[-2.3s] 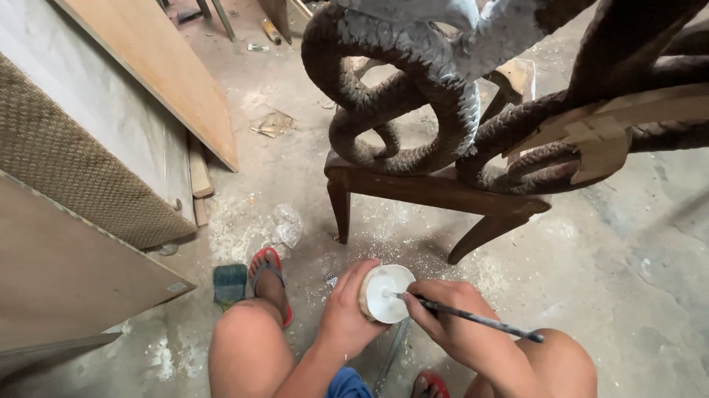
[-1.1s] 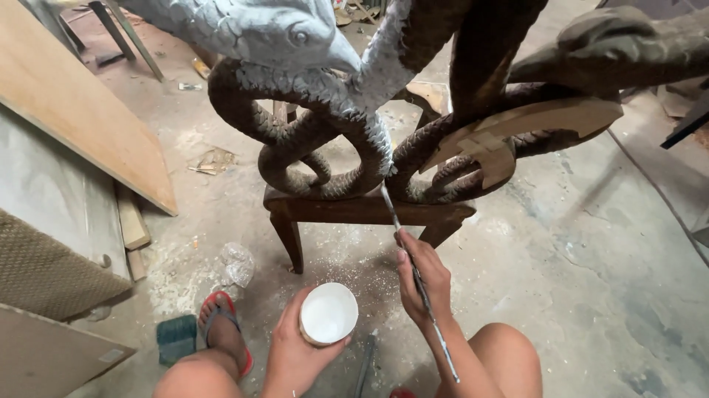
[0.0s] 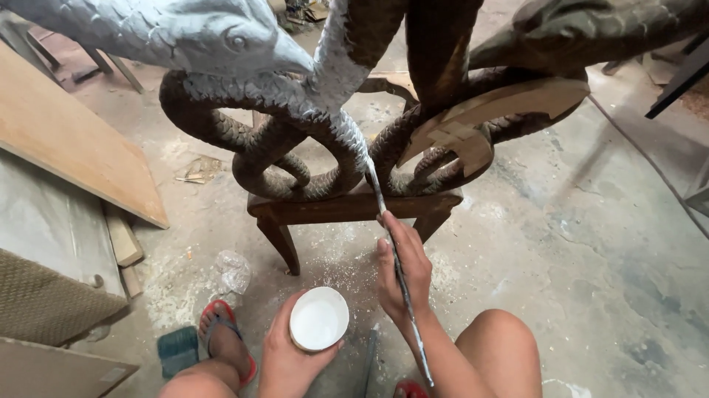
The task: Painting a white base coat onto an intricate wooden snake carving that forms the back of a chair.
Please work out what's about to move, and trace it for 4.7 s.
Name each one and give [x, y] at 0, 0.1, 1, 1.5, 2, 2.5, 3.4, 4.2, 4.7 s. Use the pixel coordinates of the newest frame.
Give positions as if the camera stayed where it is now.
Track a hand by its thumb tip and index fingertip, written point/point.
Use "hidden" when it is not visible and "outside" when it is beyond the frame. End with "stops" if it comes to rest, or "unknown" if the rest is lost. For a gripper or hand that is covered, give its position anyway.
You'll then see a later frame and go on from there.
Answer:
long thin paintbrush: [400, 273] [399, 272] [407, 271] [402, 276] [412, 270] [464, 284] [457, 287] [442, 305] [471, 288]
right hand: [378, 242]/[383, 215] [378, 241]/[382, 216] [381, 242]/[383, 217] [379, 248]/[382, 222] [389, 241]/[390, 215] [425, 253]/[410, 249] [409, 284]/[402, 277] [370, 315]/[366, 313] [413, 286]/[408, 292]

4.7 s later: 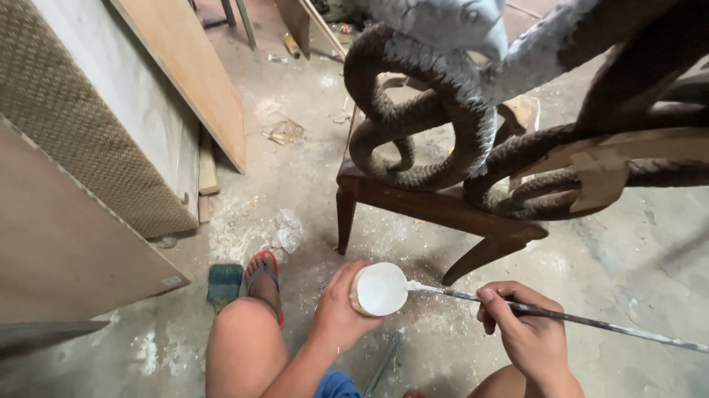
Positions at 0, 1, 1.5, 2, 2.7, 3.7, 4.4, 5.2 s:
long thin paintbrush: [548, 314] [477, 255] [483, 255] [495, 260] [494, 251] [496, 249] [483, 246] [488, 250]
right hand: [484, 292]/[476, 296] [458, 223]/[474, 185] [465, 218]/[478, 181] [479, 209]/[486, 169] [471, 208]/[480, 165] [475, 207]/[482, 163] [463, 210]/[473, 168] [467, 214]/[477, 171]

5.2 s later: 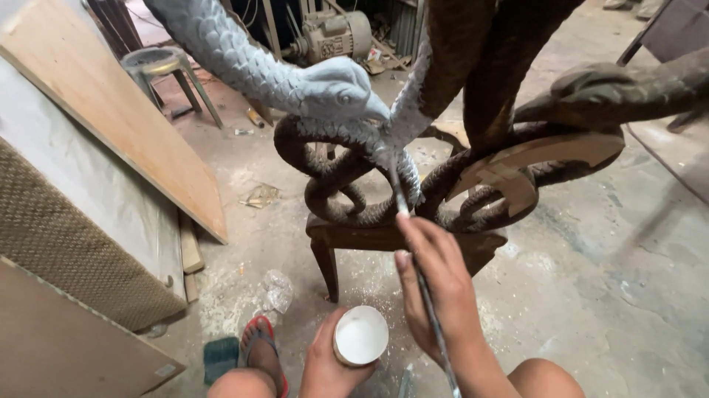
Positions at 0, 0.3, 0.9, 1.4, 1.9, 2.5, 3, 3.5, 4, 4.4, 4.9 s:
long thin paintbrush: [422, 282] [427, 283] [436, 284] [442, 283] [435, 287] [423, 288] [445, 288] [428, 289] [408, 291] [428, 289] [443, 281]
right hand: [397, 254]/[397, 216] [404, 253]/[399, 219] [409, 255]/[406, 221] [415, 252]/[411, 218] [407, 257]/[406, 224] [402, 259]/[402, 226] [420, 254]/[416, 221] [405, 259]/[401, 228] [388, 257]/[385, 224] [402, 260]/[403, 226] [420, 252]/[417, 220]

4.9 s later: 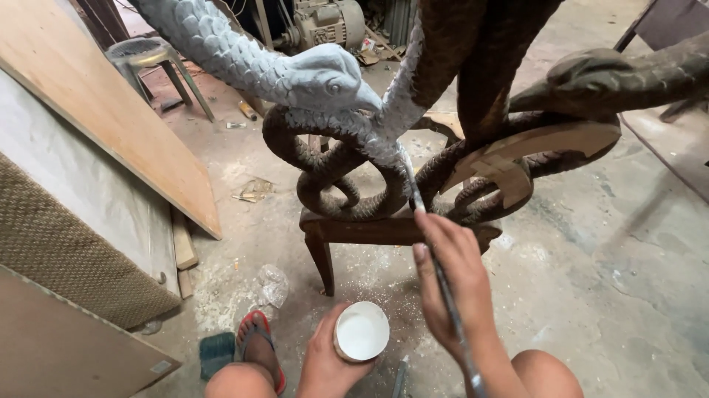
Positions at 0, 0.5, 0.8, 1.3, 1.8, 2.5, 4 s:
small cup of white paint: [361, 332] [361, 333] [354, 334] [346, 336] [345, 344] [340, 339] [366, 328]
long thin paintbrush: [440, 273] [432, 280] [479, 299] [502, 286] [469, 273] [425, 275] [510, 326]
wooden chair with carved snake back: [417, 180] [417, 180] [417, 180] [416, 188] [413, 193] [437, 159] [392, 168]
left hand: [372, 361]/[349, 307] [373, 362]/[350, 307] [367, 362]/[341, 307] [362, 363]/[333, 311] [365, 370]/[333, 316] [337, 348]/[327, 317] [373, 354]/[350, 303]
right hand: [417, 244]/[414, 212] [408, 257]/[406, 221] [447, 270]/[434, 258] [478, 281]/[482, 255] [454, 266]/[496, 242] [427, 252]/[416, 267] [433, 320]/[432, 314]

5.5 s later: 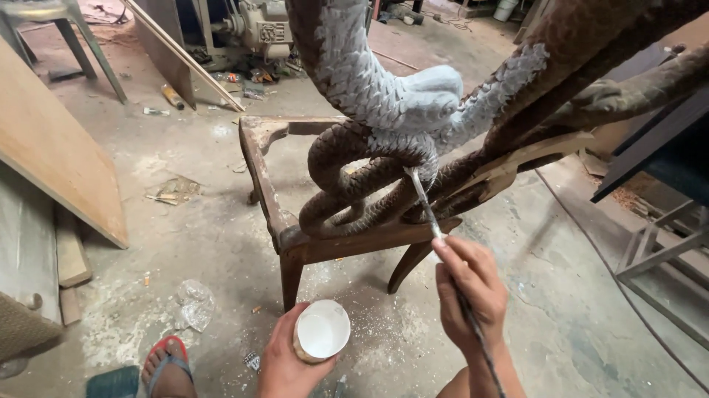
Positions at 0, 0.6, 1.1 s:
long thin paintbrush: [458, 284] [445, 283] [439, 286]
right hand: [439, 267]/[436, 245] [428, 266]/[419, 247] [420, 263]/[412, 242]

